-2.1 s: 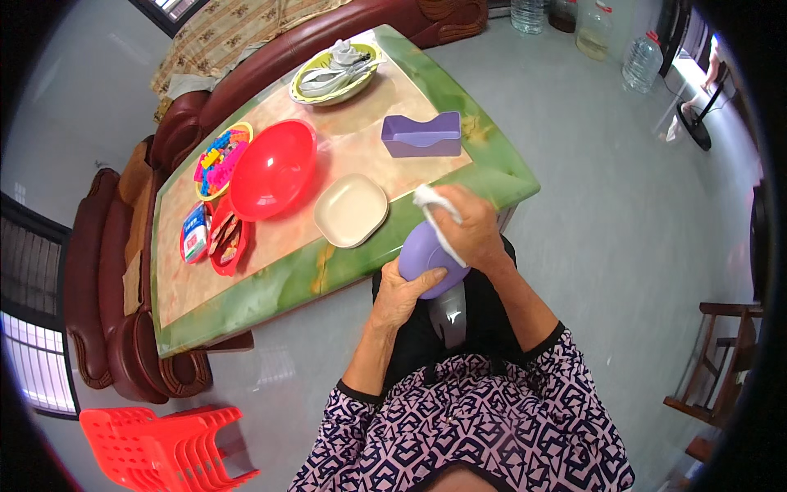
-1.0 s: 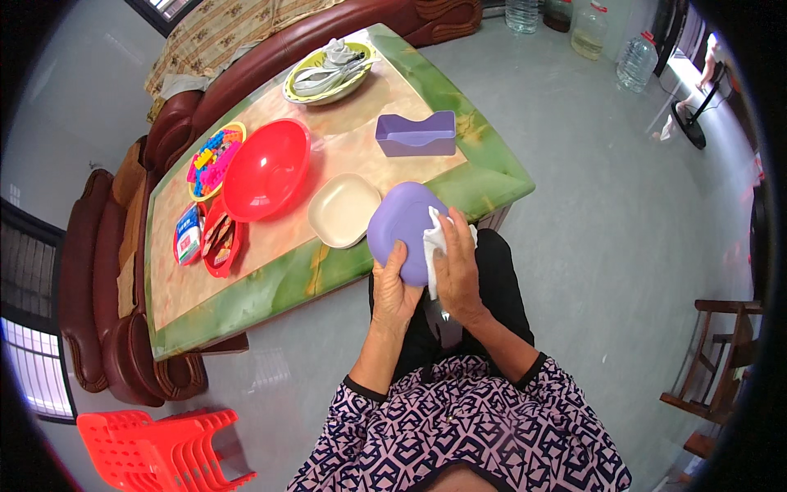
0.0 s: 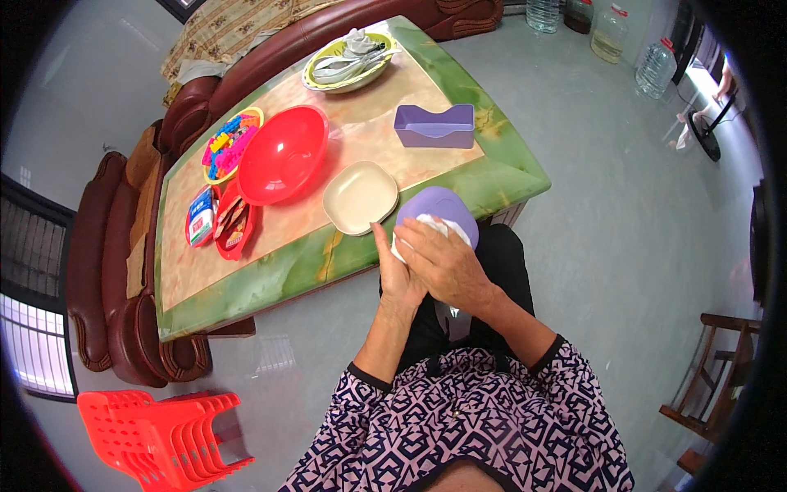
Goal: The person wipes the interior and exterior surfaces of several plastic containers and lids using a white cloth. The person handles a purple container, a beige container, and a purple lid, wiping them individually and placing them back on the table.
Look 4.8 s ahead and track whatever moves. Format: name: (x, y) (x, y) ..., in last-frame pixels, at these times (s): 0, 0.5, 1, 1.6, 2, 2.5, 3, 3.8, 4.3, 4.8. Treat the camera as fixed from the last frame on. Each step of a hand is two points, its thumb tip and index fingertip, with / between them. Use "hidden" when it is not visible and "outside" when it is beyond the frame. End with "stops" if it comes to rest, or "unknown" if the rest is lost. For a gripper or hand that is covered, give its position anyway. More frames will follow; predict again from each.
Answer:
purple square plastic dish: (437, 221) (436, 238) (434, 223) (433, 232) (423, 225) (463, 233) (466, 214) (454, 252) (445, 251) (445, 252)
white cloth: (425, 230) (445, 201) (427, 243) (465, 209) (435, 250) (511, 198) (482, 241) (453, 239) (453, 216) (456, 220)
left hand: (379, 224)/(418, 209) (404, 229)/(434, 216) (371, 228)/(419, 222) (422, 235)/(420, 216) (399, 231)/(406, 220) (434, 235)/(442, 215) (447, 232)/(442, 204) (412, 224)/(460, 217) (404, 224)/(447, 216) (397, 229)/(445, 217)
right hand: (415, 264)/(405, 245) (456, 214)/(445, 193) (411, 272)/(402, 255) (468, 205)/(468, 194) (427, 278)/(420, 251) (517, 209)/(522, 188) (475, 252)/(483, 215) (459, 261)/(457, 224) (458, 234)/(454, 213) (463, 238)/(466, 229)

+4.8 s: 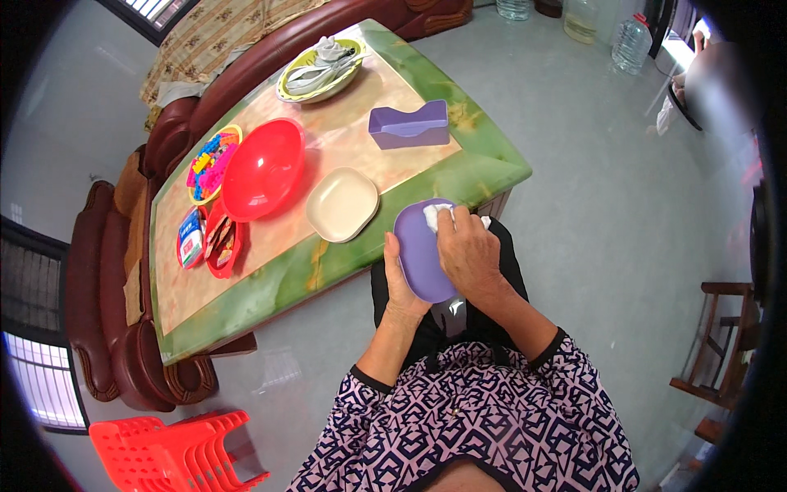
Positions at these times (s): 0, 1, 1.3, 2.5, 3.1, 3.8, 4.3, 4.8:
purple square plastic dish: (429, 250) (408, 238) (426, 245) (377, 212) (388, 213) (417, 187) (427, 152) (404, 103)
white cloth: (438, 216) (419, 264) (415, 221) (447, 180) (451, 230) (484, 178) (484, 170) (470, 78)
left hand: (379, 232)/(426, 214) (374, 227)/(400, 206) (394, 234)/(423, 214) (338, 204)/(365, 184) (332, 214)/(368, 186) (373, 190)/(383, 179) (398, 161)/(387, 148) (417, 211)/(413, 196)
right hand: (447, 234)/(449, 224) (429, 284)/(430, 275) (423, 246)/(424, 236) (447, 200)/(446, 182) (437, 238)/(430, 218) (463, 209)/(457, 193) (473, 142)/(471, 148) (439, 89)/(447, 96)

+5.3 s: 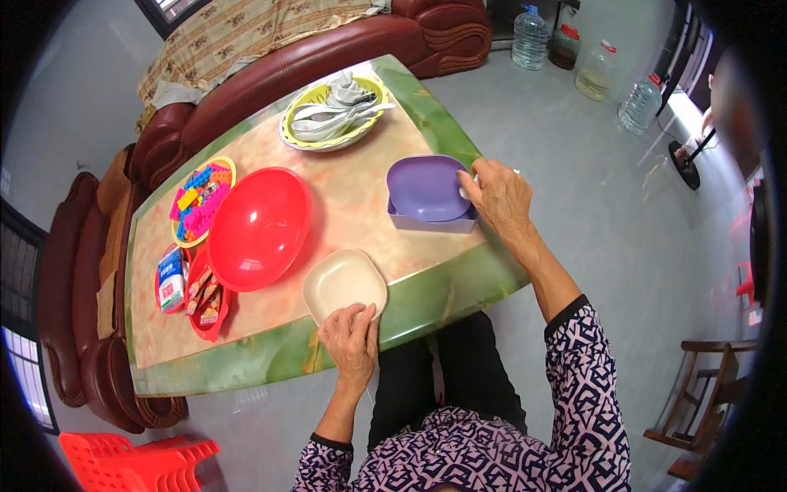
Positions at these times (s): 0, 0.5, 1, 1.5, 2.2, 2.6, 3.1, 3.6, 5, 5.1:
white cloth: (473, 187) (493, 284) (496, 310) (455, 294) (444, 257) (428, 315) (527, 290) (479, 315) (454, 283) (457, 275)
beige square plastic dish: (344, 288) (345, 287) (351, 282) (459, 345) (428, 320) (444, 294) (516, 360) (485, 349) (441, 344) (445, 342)
left hand: (374, 319)/(372, 308) (373, 310)/(372, 302) (359, 293)/(361, 288) (434, 342)/(429, 348) (453, 330)/(441, 305) (402, 313)/(420, 286) (492, 359)/(502, 320) (489, 365)/(487, 336) (413, 339)/(435, 306) (420, 337)/(438, 303)
right hand: (467, 173)/(483, 179) (495, 263)/(495, 263) (506, 287)/(500, 282) (459, 312)/(459, 287) (446, 279)/(452, 249) (431, 338)/(428, 314) (526, 298)/(530, 276) (482, 330)/(485, 308) (460, 304)/(460, 276) (459, 300)/(464, 269)

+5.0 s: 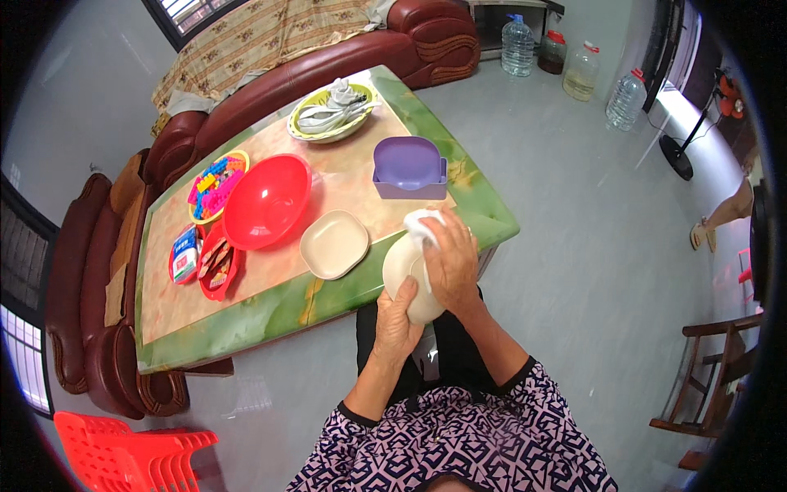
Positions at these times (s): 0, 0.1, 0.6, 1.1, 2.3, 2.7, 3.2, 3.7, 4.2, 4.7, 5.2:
white cloth: (423, 225) (427, 221) (416, 222) (430, 269) (459, 239) (470, 263) (430, 291) (426, 343) (394, 304) (423, 275) (367, 306)
beige square plastic dish: (413, 276) (416, 273) (409, 271) (398, 253) (415, 270) (437, 253) (414, 281) (421, 284) (415, 281) (402, 287) (402, 282)
left hand: (390, 274)/(412, 254) (396, 272)/(414, 251) (417, 274)/(406, 249) (379, 257)/(382, 238) (373, 267)/(404, 248) (394, 263)/(383, 248) (374, 273)/(414, 255) (375, 274)/(409, 258) (355, 276)/(398, 266) (355, 276)/(392, 254) (338, 285)/(377, 266)
right hand: (430, 245)/(427, 218) (430, 244)/(431, 215) (422, 245)/(419, 218) (429, 292)/(427, 264) (457, 243)/(456, 223) (451, 275)/(453, 250) (430, 292)/(428, 258) (426, 329)/(421, 315) (408, 325)/(394, 297) (420, 307)/(415, 282) (391, 337)/(365, 307)

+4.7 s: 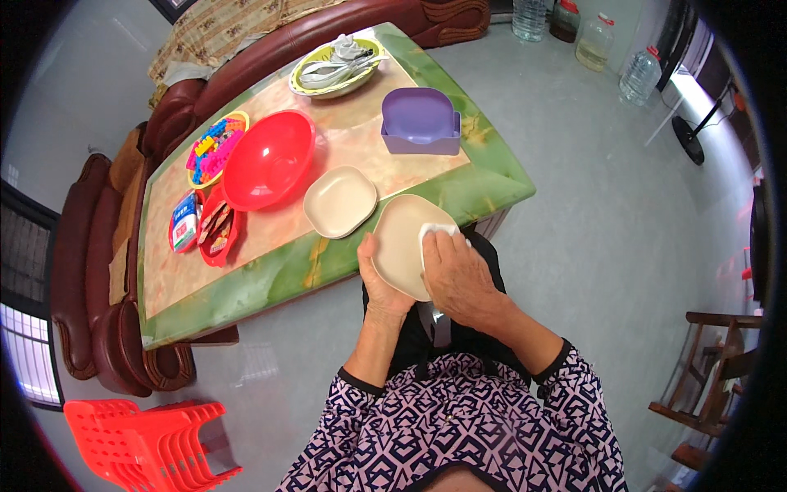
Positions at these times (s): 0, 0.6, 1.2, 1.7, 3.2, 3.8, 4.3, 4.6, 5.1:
white cloth: (435, 234) (375, 267) (402, 274) (390, 262) (408, 218) (400, 213) (430, 216) (425, 238) (414, 241)
beige square plastic dish: (413, 246) (413, 241) (398, 239) (399, 240) (420, 230) (426, 231) (413, 226) (414, 231) (412, 236)
left hand: (362, 233)/(402, 211) (344, 244)/(386, 223) (342, 240)/(380, 207) (339, 244)/(379, 213) (371, 235)/(398, 216) (390, 232)/(393, 212) (386, 230)/(380, 208) (385, 232)/(383, 213) (379, 230)/(384, 211)
right hand: (431, 268)/(427, 241) (401, 300)/(373, 267) (424, 284)/(411, 262) (412, 283)/(392, 256) (413, 235)/(411, 214) (409, 228)/(407, 207) (437, 240)/(437, 227) (435, 236)/(423, 216) (434, 266)/(407, 224)

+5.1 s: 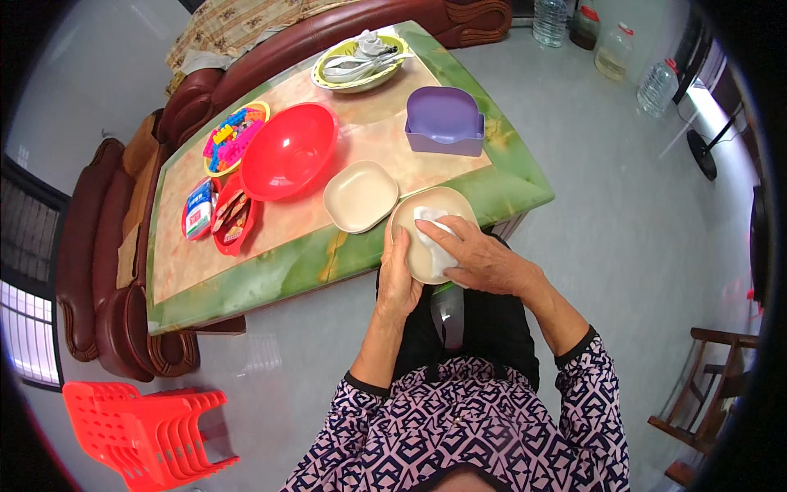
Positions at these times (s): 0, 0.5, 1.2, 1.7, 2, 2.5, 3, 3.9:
white cloth: (434, 239) (412, 249) (446, 256) (430, 273) (467, 245) (481, 218) (474, 222) (403, 248)
beige square plastic dish: (433, 234) (445, 230) (429, 227) (426, 220) (415, 217) (440, 245) (460, 262) (447, 223)
left hand: (400, 226)/(406, 207) (383, 230)/(421, 217) (400, 228)/(399, 206) (392, 223)/(397, 206) (410, 226)/(413, 216) (435, 247)/(439, 239) (457, 272)/(454, 232) (444, 275)/(431, 245)
right hand: (452, 265)/(429, 221) (414, 251)/(406, 228) (454, 258)/(453, 247) (442, 276)/(428, 267) (462, 266)/(455, 229) (483, 225)/(463, 197) (464, 225)/(456, 202) (415, 253)/(409, 229)

